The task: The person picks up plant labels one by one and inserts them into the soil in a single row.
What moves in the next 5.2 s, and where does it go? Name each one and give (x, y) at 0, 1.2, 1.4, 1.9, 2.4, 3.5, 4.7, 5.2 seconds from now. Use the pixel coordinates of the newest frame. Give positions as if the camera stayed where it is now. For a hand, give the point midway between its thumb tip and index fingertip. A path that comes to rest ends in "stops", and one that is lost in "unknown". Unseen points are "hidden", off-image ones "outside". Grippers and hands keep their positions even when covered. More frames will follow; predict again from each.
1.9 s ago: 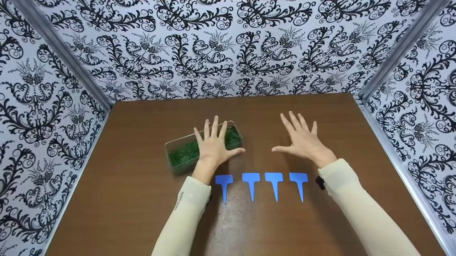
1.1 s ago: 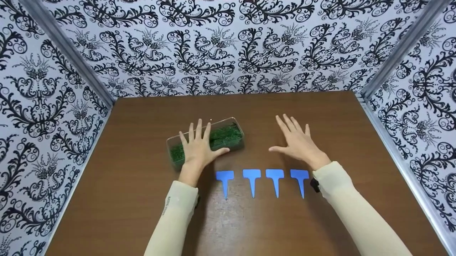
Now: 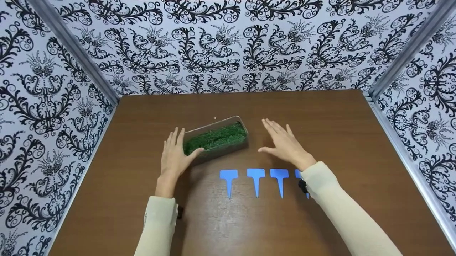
clear rectangular planter with green moss: (210, 142) (210, 142) (210, 142) (209, 141) (209, 142) (228, 143) (261, 144) (261, 143)
left hand: (194, 140) (182, 148) (179, 149) (179, 150) (180, 153) (198, 151) (230, 145) (229, 144)
right hand: (262, 136) (251, 138) (250, 138) (247, 136) unknown

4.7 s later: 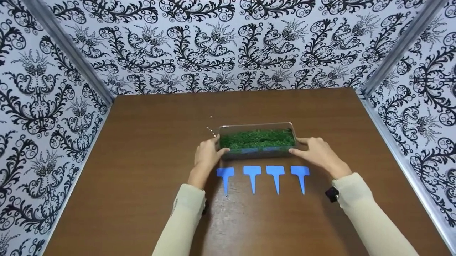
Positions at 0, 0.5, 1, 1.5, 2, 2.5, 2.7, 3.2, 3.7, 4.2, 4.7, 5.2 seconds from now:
right hand: (294, 146) (295, 146) (297, 145) (297, 142) (288, 139) (271, 143) (265, 147) (254, 155) (244, 164) (238, 170) (233, 177) (229, 182)

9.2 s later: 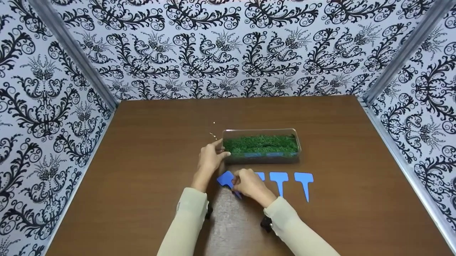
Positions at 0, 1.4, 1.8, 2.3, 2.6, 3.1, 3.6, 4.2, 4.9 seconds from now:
blue T-shaped plant label: (229, 182) (234, 169) (236, 164) (238, 160) (238, 156) (240, 145) (237, 139) (232, 139) (230, 141)
right hand: (234, 189) (240, 177) (242, 172) (242, 166) (241, 162) (242, 147) (237, 143) (233, 142) (232, 144)

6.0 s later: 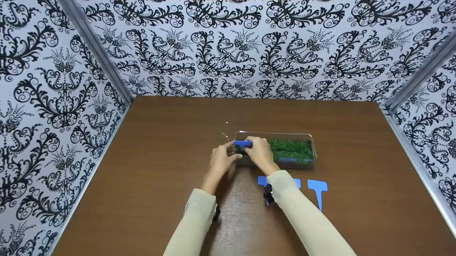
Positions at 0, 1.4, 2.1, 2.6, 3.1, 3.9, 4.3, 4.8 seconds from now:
right hand: (244, 148) (245, 149) (247, 147) (254, 146) (259, 145) (266, 146) (268, 146) (270, 149)

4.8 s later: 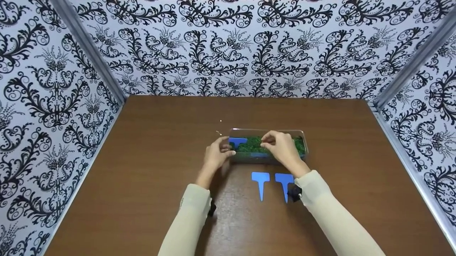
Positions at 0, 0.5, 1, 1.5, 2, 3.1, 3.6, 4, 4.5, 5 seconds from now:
blue T-shaped plant label: (261, 181) (261, 181) (261, 181) (261, 181) (261, 181) (260, 180) (260, 180) (260, 181) (263, 165) (265, 146)
right hand: (263, 145) (262, 150) (261, 155) (262, 162) (262, 173) (263, 186) (268, 185) (264, 186) (269, 171) (270, 152)

